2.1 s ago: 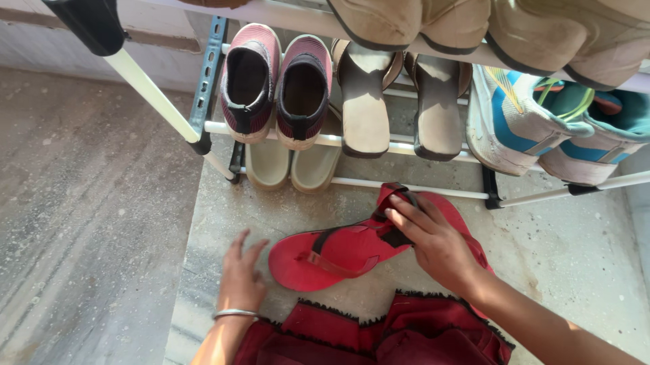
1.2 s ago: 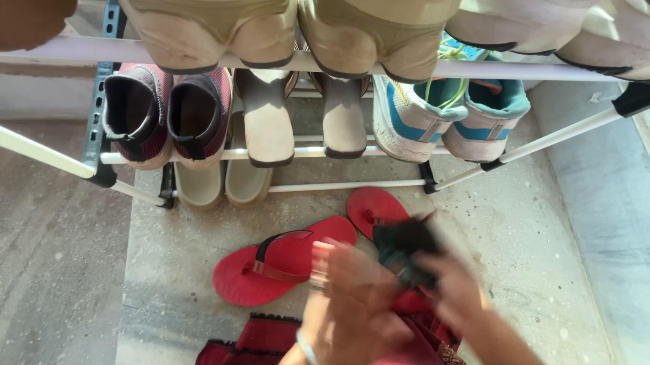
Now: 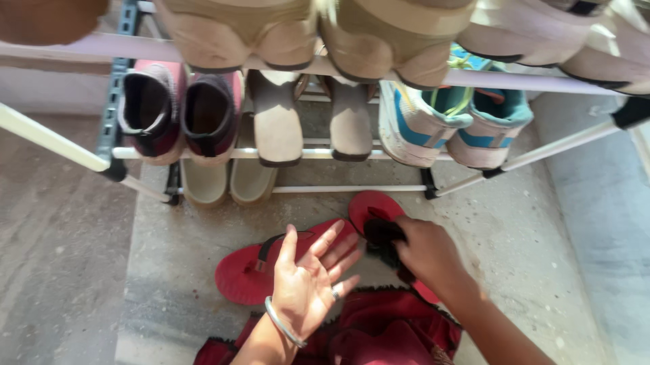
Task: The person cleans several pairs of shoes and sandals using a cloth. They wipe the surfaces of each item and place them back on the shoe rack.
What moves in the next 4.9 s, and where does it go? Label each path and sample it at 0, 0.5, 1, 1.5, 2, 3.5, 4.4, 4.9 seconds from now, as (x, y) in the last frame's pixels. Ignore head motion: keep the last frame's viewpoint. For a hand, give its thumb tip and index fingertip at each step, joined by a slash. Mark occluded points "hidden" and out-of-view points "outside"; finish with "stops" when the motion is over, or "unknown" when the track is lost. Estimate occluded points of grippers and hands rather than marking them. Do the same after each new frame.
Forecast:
red and dark green cloth: (386, 241) (334, 314) (342, 194) (347, 235) (225, 272) (221, 257) (462, 215) (504, 267)
red flip-flop: (279, 264) (279, 264) (291, 262) (285, 267) (290, 262) (284, 260) (283, 261) (211, 270)
left hand: (289, 227)/(343, 223) (275, 237)/(332, 240) (245, 311)/(233, 258) (245, 320)/(234, 261) (221, 299)/(218, 279) (240, 306)/(217, 260) (247, 310)/(241, 248) (189, 251)/(208, 219)
right hand: (394, 244)/(387, 226) (349, 329)/(343, 317) (356, 224)/(357, 201) (369, 245)/(349, 231) (241, 299)/(224, 268) (250, 267)/(237, 258) (480, 219)/(467, 214) (521, 274)/(509, 269)

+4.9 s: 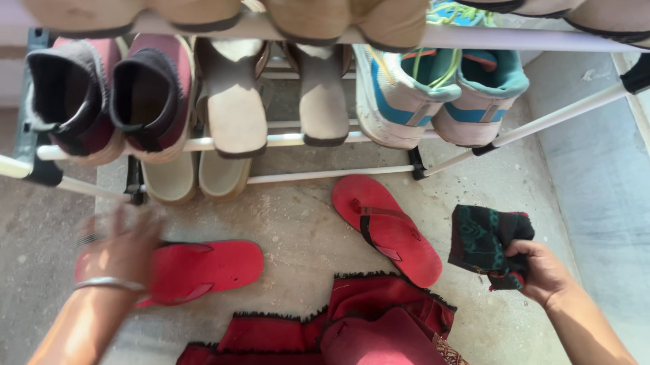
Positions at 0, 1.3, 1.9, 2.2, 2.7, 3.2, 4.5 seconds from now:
red and dark green cloth: (490, 243) (432, 228) (433, 211) (371, 234) (405, 227) (337, 280) (423, 221)
red flip-flop: (387, 230) (359, 231) (361, 231) (357, 230) (359, 231) (357, 233) (349, 231)
left hand: (146, 253)/(166, 215) (309, 256)/(320, 223) (314, 253)/(323, 221) (314, 248)/(323, 220) (316, 245)/(324, 219) (303, 261)/(322, 225) (302, 202)/(305, 186)
right hand: (507, 250)/(495, 245) (451, 252)/(431, 216) (450, 237)/(424, 202) (365, 271)/(360, 236) (427, 232)/(408, 215) (356, 298)/(342, 291) (453, 237)/(436, 195)

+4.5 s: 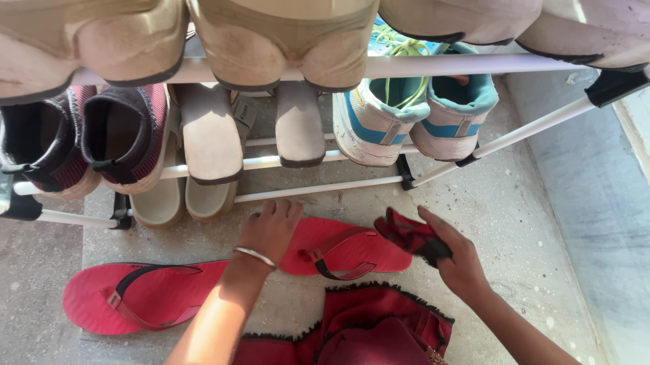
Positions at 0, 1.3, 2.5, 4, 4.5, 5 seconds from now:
red and dark green cloth: (411, 236) (406, 238) (387, 213) (313, 257) (388, 278) (307, 274)
red flip-flop: (339, 248) (282, 263) (281, 275) (285, 283) (286, 286) (283, 288)
left hand: (291, 222)/(294, 205) (303, 260)/(294, 215) (307, 287)/(319, 245) (304, 323)/(314, 311) stops
right hand: (442, 251)/(423, 210) (415, 263)/(411, 235) (403, 222)/(392, 205) (321, 253)/(313, 238) (391, 273)/(379, 260) (323, 288)/(307, 271)

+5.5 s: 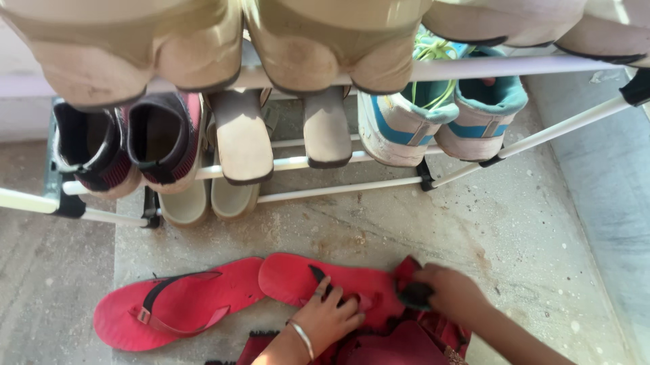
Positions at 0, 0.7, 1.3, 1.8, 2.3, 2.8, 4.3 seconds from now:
red and dark green cloth: (411, 285) (418, 247) (410, 225) (392, 244) (368, 283) (274, 271) (438, 300)
red flip-flop: (181, 302) (181, 302) (181, 302) (181, 302) (191, 306) (204, 293) (268, 302)
red flip-flop: (330, 289) (344, 272) (348, 271) (338, 269) (332, 287) stops
left hand: (347, 323)/(360, 314) (327, 309)/(349, 264) (345, 302)/(345, 279) (345, 316)/(336, 264) (206, 284)/(170, 268) (177, 286)/(176, 275) (242, 304)/(236, 269)
right hand: (434, 298)/(413, 282) (431, 237)/(424, 226) (421, 224)/(415, 202) (404, 253)/(394, 228) (354, 260)/(373, 257) (294, 292)/(273, 266) (431, 274)/(447, 271)

